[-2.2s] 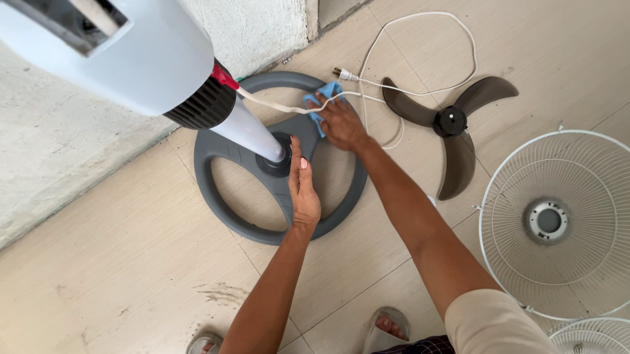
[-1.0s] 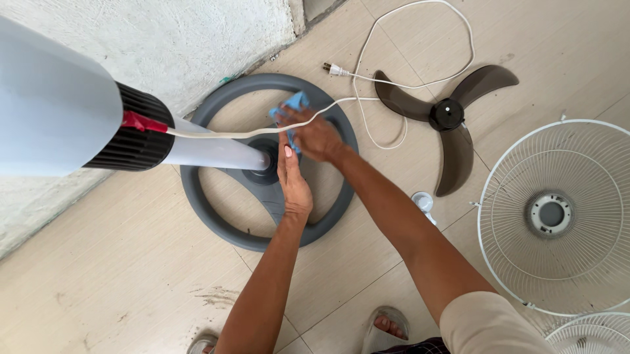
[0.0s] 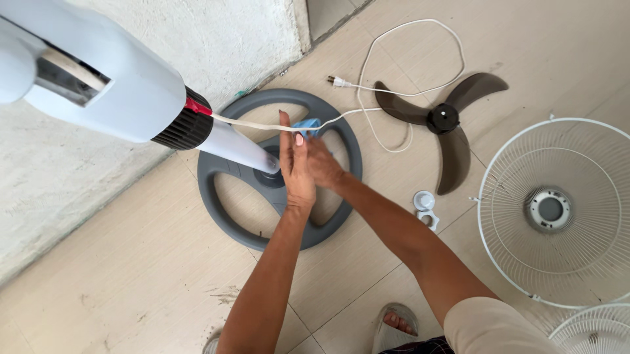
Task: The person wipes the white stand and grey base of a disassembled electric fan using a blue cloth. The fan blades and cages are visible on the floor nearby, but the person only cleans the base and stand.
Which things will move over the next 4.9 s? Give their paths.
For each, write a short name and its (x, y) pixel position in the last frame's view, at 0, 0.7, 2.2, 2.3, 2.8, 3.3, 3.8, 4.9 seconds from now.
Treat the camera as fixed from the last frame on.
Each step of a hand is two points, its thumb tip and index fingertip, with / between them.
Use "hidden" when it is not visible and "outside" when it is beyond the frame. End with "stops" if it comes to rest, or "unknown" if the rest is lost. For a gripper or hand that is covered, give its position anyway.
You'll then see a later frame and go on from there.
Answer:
blue cloth: (307, 127) (302, 125) (345, 170) (344, 186) (328, 224) (337, 200) (345, 153) (348, 186)
left hand: (298, 138)/(283, 115) (306, 134)/(287, 112) (328, 143)/(310, 118) (326, 146)/(308, 121) (306, 165)/(287, 139) (294, 158)/(286, 138) (319, 142)/(311, 127) (318, 171)/(310, 149)
right hand: (292, 163)/(287, 140) (297, 154)/(292, 137) (339, 195)/(334, 170) (339, 214)/(333, 189) (324, 254)/(312, 232) (351, 217)/(328, 207) (357, 172)/(335, 160) (342, 212)/(336, 190)

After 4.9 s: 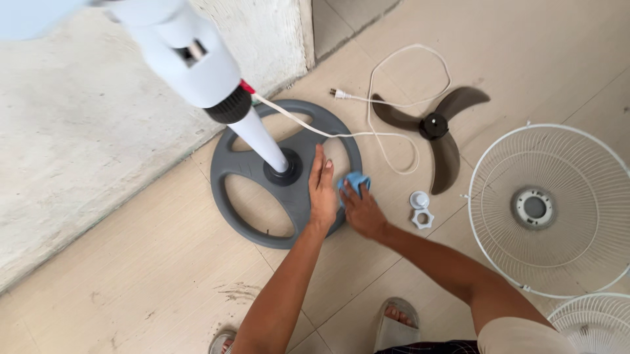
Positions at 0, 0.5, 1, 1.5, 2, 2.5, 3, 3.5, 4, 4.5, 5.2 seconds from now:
blue cloth: (353, 185) (335, 220) (284, 165) (252, 142) (262, 155) (285, 171) (269, 147) (257, 133) (268, 156) (279, 168) (275, 133)
left hand: (328, 163)/(320, 146) (309, 181)/(301, 160) (239, 176)/(222, 145) (187, 159)/(188, 118) (201, 163)/(202, 130) (220, 169)/(218, 138) (210, 164)/(205, 131) (191, 174)/(197, 129) (194, 173)/(197, 138) (216, 171)/(216, 141) (215, 167)/(213, 136)
right hand: (348, 210)/(343, 189) (329, 248)/(323, 231) (290, 168)/(277, 141) (256, 157)/(262, 106) (253, 162)/(276, 126) (278, 176)/(289, 140) (264, 154)/(253, 111) (255, 146)/(255, 84) (263, 171)/(282, 135) (276, 181)/(285, 143) (275, 135)/(250, 106)

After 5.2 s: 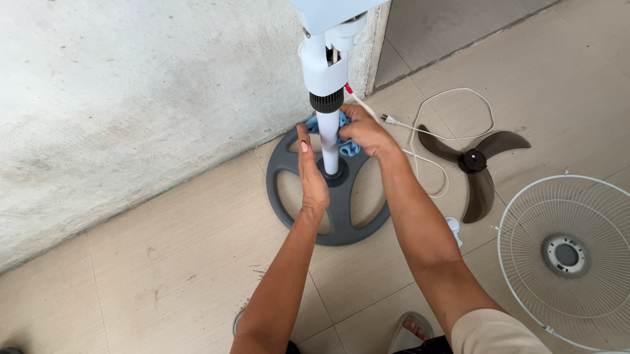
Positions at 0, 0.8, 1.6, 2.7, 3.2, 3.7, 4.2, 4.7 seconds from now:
blue cloth: (341, 135) (335, 128) (341, 166) (344, 121) (337, 137) (340, 169) (338, 161) (345, 121)
left hand: (302, 142)/(299, 125) (286, 141)/(279, 121) (293, 150)/(285, 133) (303, 137)/(294, 114) (297, 143)/(289, 121) (299, 147)/(289, 128) (302, 149)/(293, 131) (302, 143)/(293, 124)
right hand: (341, 136)/(325, 111) (325, 147)/(344, 113) (337, 187)/(346, 156) (344, 124)/(336, 93) (320, 154)/(344, 129) (329, 186)/(347, 161) (337, 167)/(328, 143) (339, 131)/(332, 98)

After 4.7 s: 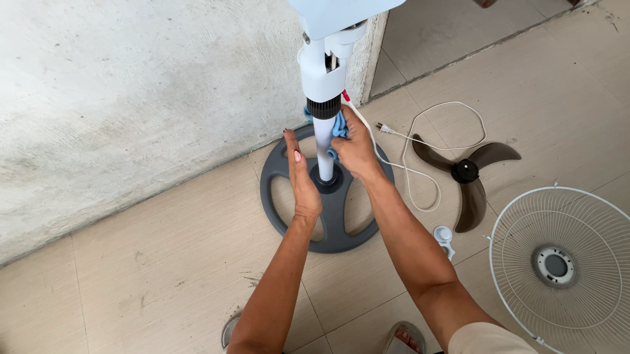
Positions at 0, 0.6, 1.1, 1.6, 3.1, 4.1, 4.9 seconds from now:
blue cloth: (338, 130) (330, 142) (329, 164) (323, 178) (331, 142) (329, 170) (337, 126)
left hand: (295, 151)/(286, 131) (270, 157)/(266, 141) (276, 159)/(273, 144) (282, 161)/(275, 147) (282, 155)/(274, 135) (291, 155)/(282, 138) (292, 143)/(281, 120)
right hand: (332, 140)/(325, 106) (312, 165)/(331, 138) (315, 181)/(331, 160) (303, 192)/(335, 154) (319, 163)/(344, 128) (327, 183)/(322, 151) (332, 144)/(326, 102)

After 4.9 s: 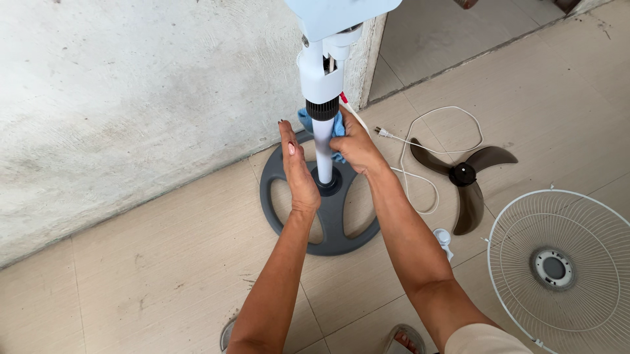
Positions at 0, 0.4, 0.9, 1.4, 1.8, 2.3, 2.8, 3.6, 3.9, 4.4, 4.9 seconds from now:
blue cloth: (336, 128) (332, 141) (328, 161) (331, 179) (332, 168) (339, 146) (336, 146) (317, 134) (324, 145) (329, 162) (329, 172)
left hand: (291, 143)/(281, 121) (291, 146)/(282, 124) (294, 159)/(286, 144) (300, 166)/(289, 152) (299, 163)/(288, 148) (287, 147)/(274, 124) (266, 146)/(263, 128) (255, 146)/(256, 125) (264, 151)/(267, 132) (267, 154)/(269, 139) (261, 155)/(264, 140)
right hand: (331, 145)/(326, 104) (322, 153)/(340, 112) (319, 180)/(339, 145) (327, 194)/(334, 159) (329, 180)/(324, 155) (332, 165)/(339, 122) (327, 168)/(316, 150) (317, 157)/(290, 150) (319, 170)/(296, 160) (324, 185)/(306, 170) (332, 191)/(312, 179)

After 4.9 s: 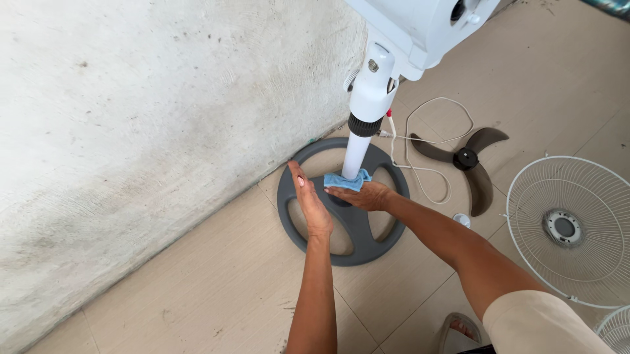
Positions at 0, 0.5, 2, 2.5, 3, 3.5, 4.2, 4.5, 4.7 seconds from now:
blue cloth: (346, 181) (351, 159) (356, 176) (351, 181) (350, 169) (341, 132) (357, 127) (360, 150) (360, 157)
left hand: (300, 177)/(290, 161) (301, 171)/(289, 151) (308, 173)/(302, 160) (306, 175)/(301, 164) (293, 175)/(289, 158) (283, 167)/(282, 143) (292, 167)/(290, 146) (298, 174)/(295, 155) (299, 177)/(297, 159)
right hand: (352, 199)/(331, 191) (358, 183)/(335, 177) (351, 196)/(333, 186) (352, 199)/(335, 187) (353, 194)/(336, 181) (345, 169)/(328, 146) (338, 159)/(337, 139) (346, 176)/(350, 163) (348, 183)/(350, 170)

